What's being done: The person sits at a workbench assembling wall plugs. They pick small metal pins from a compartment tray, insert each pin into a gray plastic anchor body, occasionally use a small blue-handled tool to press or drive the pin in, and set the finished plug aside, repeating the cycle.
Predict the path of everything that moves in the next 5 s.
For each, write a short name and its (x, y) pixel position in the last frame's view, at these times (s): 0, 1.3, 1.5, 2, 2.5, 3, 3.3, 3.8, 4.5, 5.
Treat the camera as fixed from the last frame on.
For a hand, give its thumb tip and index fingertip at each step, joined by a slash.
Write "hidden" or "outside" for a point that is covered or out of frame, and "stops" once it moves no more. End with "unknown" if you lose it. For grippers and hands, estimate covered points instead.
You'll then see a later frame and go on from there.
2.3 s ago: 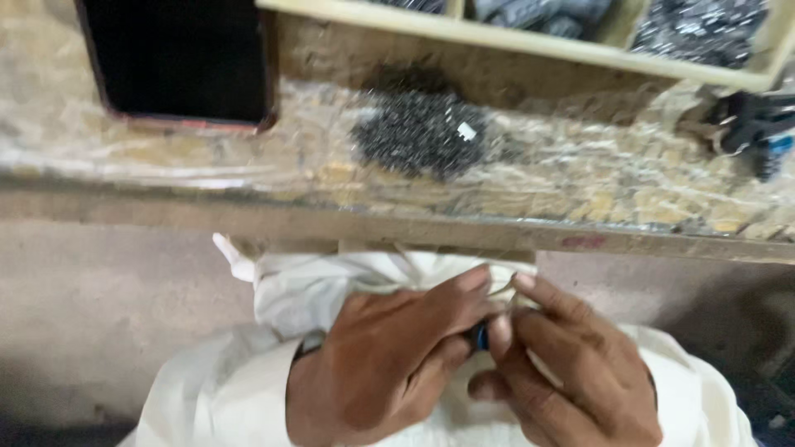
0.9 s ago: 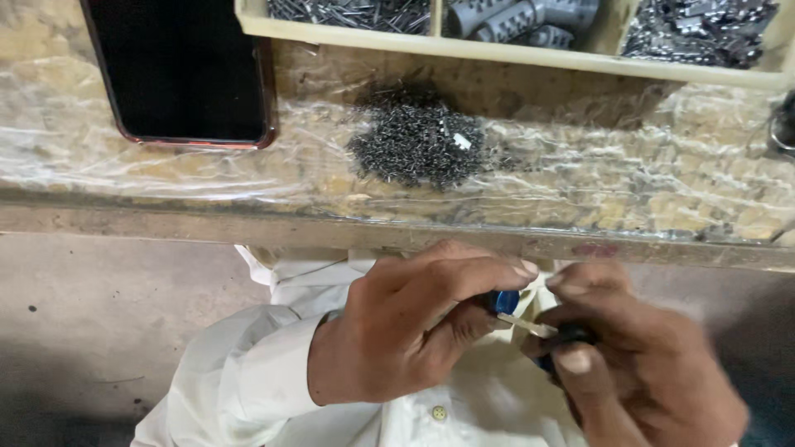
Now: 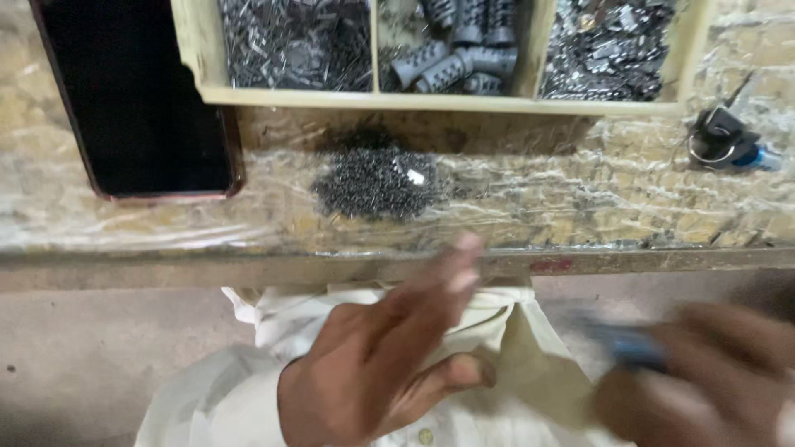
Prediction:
small stack of metal wafers: hidden hidden (629, 69) (554, 193) (450, 364) (475, 415) (459, 328) (440, 334) (458, 318) (439, 330)
left hand: (516, 340)/(489, 236) (479, 331)/(456, 282) (480, 332)/(459, 278) (485, 424)/(510, 385) (461, 355)/(443, 342) (467, 426)/(481, 420) (445, 330)/(447, 313) (422, 327)/(433, 315) (440, 323)/(445, 313) (408, 324)/(424, 316)
right hand: (581, 280)/(609, 282) (621, 85)/(597, 63) (649, 86)/(639, 73) (467, 332)/(504, 334) (527, 230)/(540, 222) (595, 217)/(606, 220) (548, 205)/(558, 203) (603, 219)/(612, 220) (560, 212)/(544, 182) (601, 263)/(612, 250)

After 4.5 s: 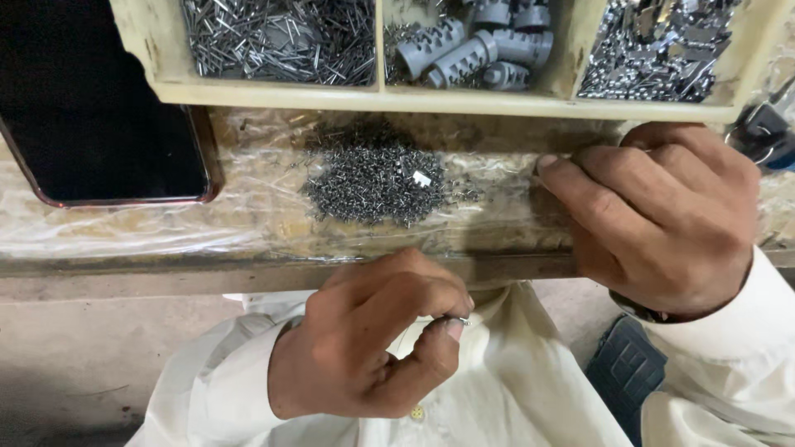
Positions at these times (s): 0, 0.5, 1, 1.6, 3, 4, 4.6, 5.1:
small stack of metal wafers: (458, 320) (440, 337) (454, 319) (501, 336) (434, 293) (480, 320) (470, 340) (457, 340)
left hand: (439, 324)/(446, 315) (407, 329)/(424, 322) (430, 327)/(440, 309) (473, 355)/(469, 336) (433, 307)/(428, 293) (461, 337)/(458, 329) (446, 343)/(459, 339) (440, 338)/(448, 332)
right hand: (566, 200)/(555, 171) (604, 254)/(618, 243) (525, 204)/(531, 195) (524, 332)/(526, 329) (384, 69)/(354, 39) (516, 324)/(528, 337) (566, 370)/(576, 366) (604, 229)/(609, 222)

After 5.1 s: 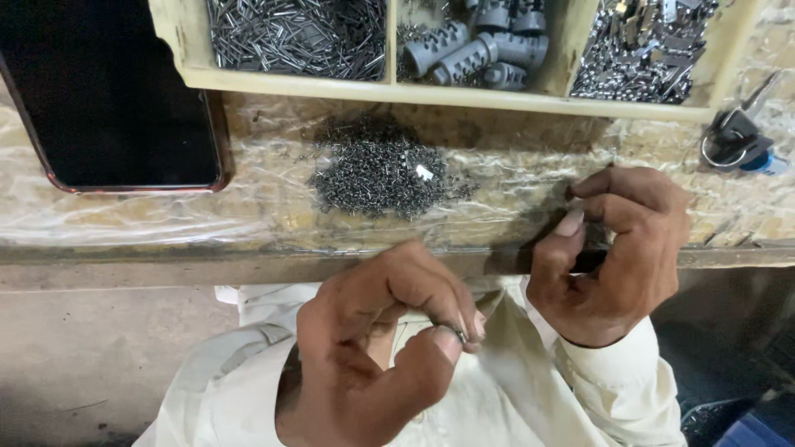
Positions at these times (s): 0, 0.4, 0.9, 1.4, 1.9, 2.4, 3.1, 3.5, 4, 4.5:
small stack of metal wafers: (456, 333) (465, 341) (484, 325) (490, 330) (486, 329) (459, 324) (442, 321) (448, 353) (476, 355) hidden
gray slotted lock cylinder: hidden hidden hidden hidden hidden hidden (576, 123) (508, 311) (493, 345) (489, 349)
left hand: (439, 332)/(447, 325) (430, 357)/(443, 345) (470, 333)/(467, 319) (470, 350)/(471, 333) (461, 337)/(461, 325) (442, 333)/(452, 316) (451, 328)/(450, 308) (430, 347)/(438, 350) (468, 378)/(460, 366) (463, 370)/(436, 374)
right hand: (593, 231)/(598, 225) (604, 232)/(605, 223) (463, 320)/(509, 311) (508, 332)/(515, 336) (498, 323)/(519, 318) (488, 294)/(515, 262) (522, 175)/(543, 170) (525, 350)/(538, 316) (488, 352)/(510, 320) (505, 345)/(503, 308)

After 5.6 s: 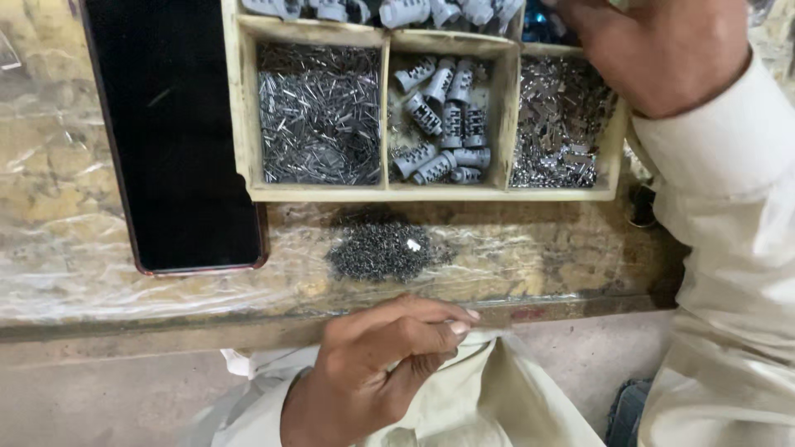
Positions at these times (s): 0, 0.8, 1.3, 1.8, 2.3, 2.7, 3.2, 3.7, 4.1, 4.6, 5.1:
bunch of black-headed keys with blue lock cylinder: (641, 205) (641, 205) (641, 205) (641, 205) (641, 205) (641, 205) (641, 205) (641, 205) (705, 247) (505, 382) (493, 388)
gray slotted lock cylinder: hidden (444, 335) (446, 377) (482, 382) (470, 387) (461, 390) (452, 394) (486, 391) (432, 401) (444, 371) (476, 394)
round blue cap: hidden (492, 337) (455, 376) (492, 388) (536, 375) (517, 400) (460, 390) (495, 391) (449, 404) (456, 366) (482, 391)
left hand: (450, 347)/(448, 342) (437, 361)/(431, 353) (449, 374)/(448, 320) (476, 396)/(453, 309) (472, 385)/(484, 342) (483, 401)/(481, 386) (456, 408)/(439, 324) (510, 409)/(516, 383) (457, 420)/(453, 390) (449, 376)/(445, 340) (464, 408)/(468, 365)

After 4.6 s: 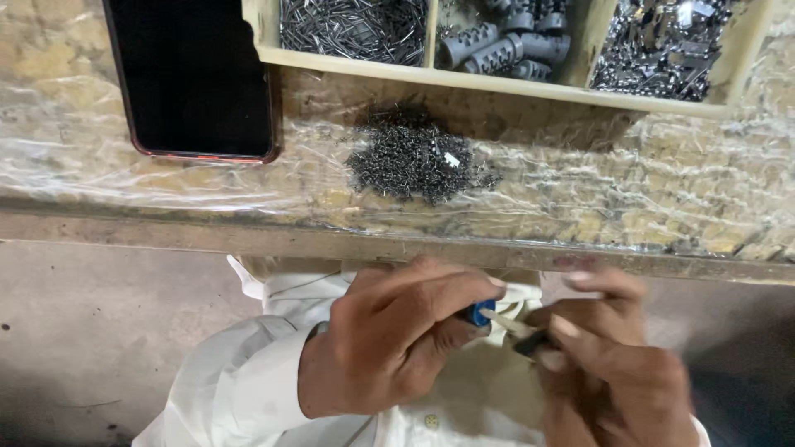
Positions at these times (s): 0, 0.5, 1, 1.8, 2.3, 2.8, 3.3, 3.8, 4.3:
gray slotted lock cylinder: (470, 315) (501, 345) hidden hidden hidden hidden hidden hidden hidden
round blue cap: (483, 312) (508, 343) hidden hidden hidden hidden hidden hidden hidden
small stack of metal wafers: hidden hidden hidden (714, 67) (505, 342) (457, 309) (446, 294) (500, 302) (510, 320)
left hand: (474, 322)/(475, 281) (483, 360)/(495, 315) (494, 342)/(472, 230) (495, 332)/(483, 261) (484, 361)/(482, 352) (450, 320)/(445, 301) (437, 297)/(438, 283) (489, 310)/(484, 302) (504, 330)/(503, 321)
right hand: (565, 337)/(569, 324) (518, 331)/(535, 327) (746, 85)/(766, 44) (721, 85)/(739, 98) (539, 328)/(570, 270) (537, 193)/(532, 168) (564, 182)/(574, 174) (523, 313)/(522, 301) (532, 311)/(540, 305)

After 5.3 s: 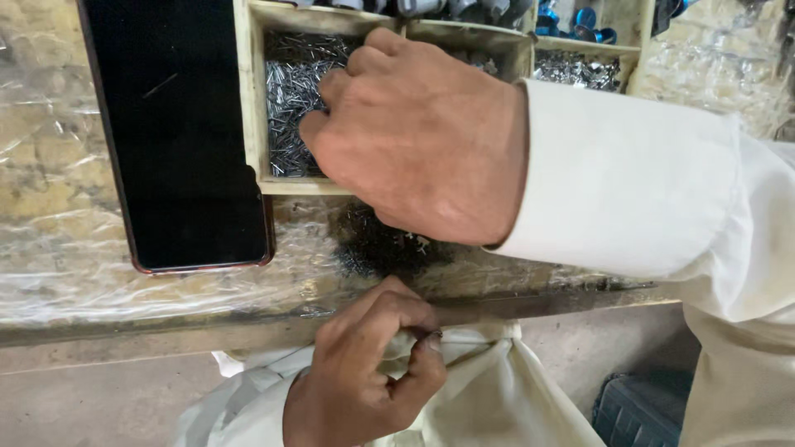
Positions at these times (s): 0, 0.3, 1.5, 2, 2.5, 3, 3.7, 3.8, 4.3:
small stack of metal wafers: (435, 334) (431, 331) (473, 364) (474, 351) (480, 367) (480, 365) (455, 354) (459, 349) (467, 406)
gray slotted lock cylinder: hidden hidden hidden hidden hidden hidden (431, 106) (442, 153) (490, 365)
left hand: (427, 344)/(421, 325) (425, 333)/(421, 318) (467, 374)/(460, 359) (458, 354)/(463, 348) (467, 370)/(467, 367) (471, 375)/(469, 368) (447, 359)/(442, 346) (449, 353)/(443, 341) (453, 407)/(460, 400)
right hand: (391, 171)/(379, 135) (367, 157)/(343, 123) (462, 346)/(497, 346) (496, 370)/(514, 366) (473, 384)/(497, 370) (486, 372)/(503, 357) (515, 162)/(488, 147) (487, 121)/(462, 112) (486, 382)/(486, 323)

